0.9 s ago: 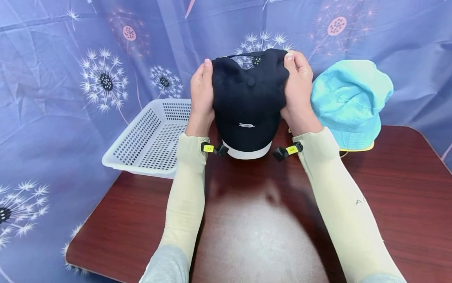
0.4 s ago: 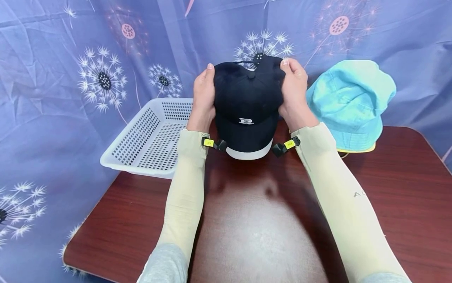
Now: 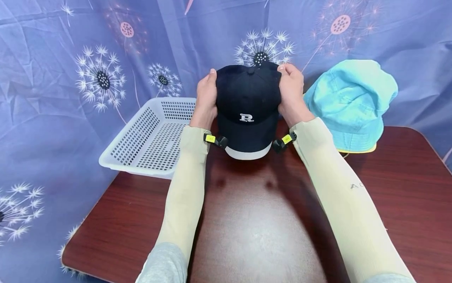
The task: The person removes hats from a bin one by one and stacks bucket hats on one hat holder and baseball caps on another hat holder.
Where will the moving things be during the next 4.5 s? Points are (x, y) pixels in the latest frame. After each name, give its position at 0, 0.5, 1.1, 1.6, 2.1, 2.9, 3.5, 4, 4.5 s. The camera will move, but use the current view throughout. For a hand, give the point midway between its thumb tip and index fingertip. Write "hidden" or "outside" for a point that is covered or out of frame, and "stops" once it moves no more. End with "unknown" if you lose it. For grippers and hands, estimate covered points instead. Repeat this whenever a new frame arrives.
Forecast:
black baseball cap with white R logo: (248, 105) (248, 109) (250, 110) (249, 112) stops
left hand: (220, 73) (224, 84) (223, 90) (224, 91) (225, 93) (224, 96) (223, 98) stops
right hand: (280, 70) (277, 80) (276, 86) (277, 89) (277, 90) (276, 91) (276, 93) (280, 95) (282, 97)

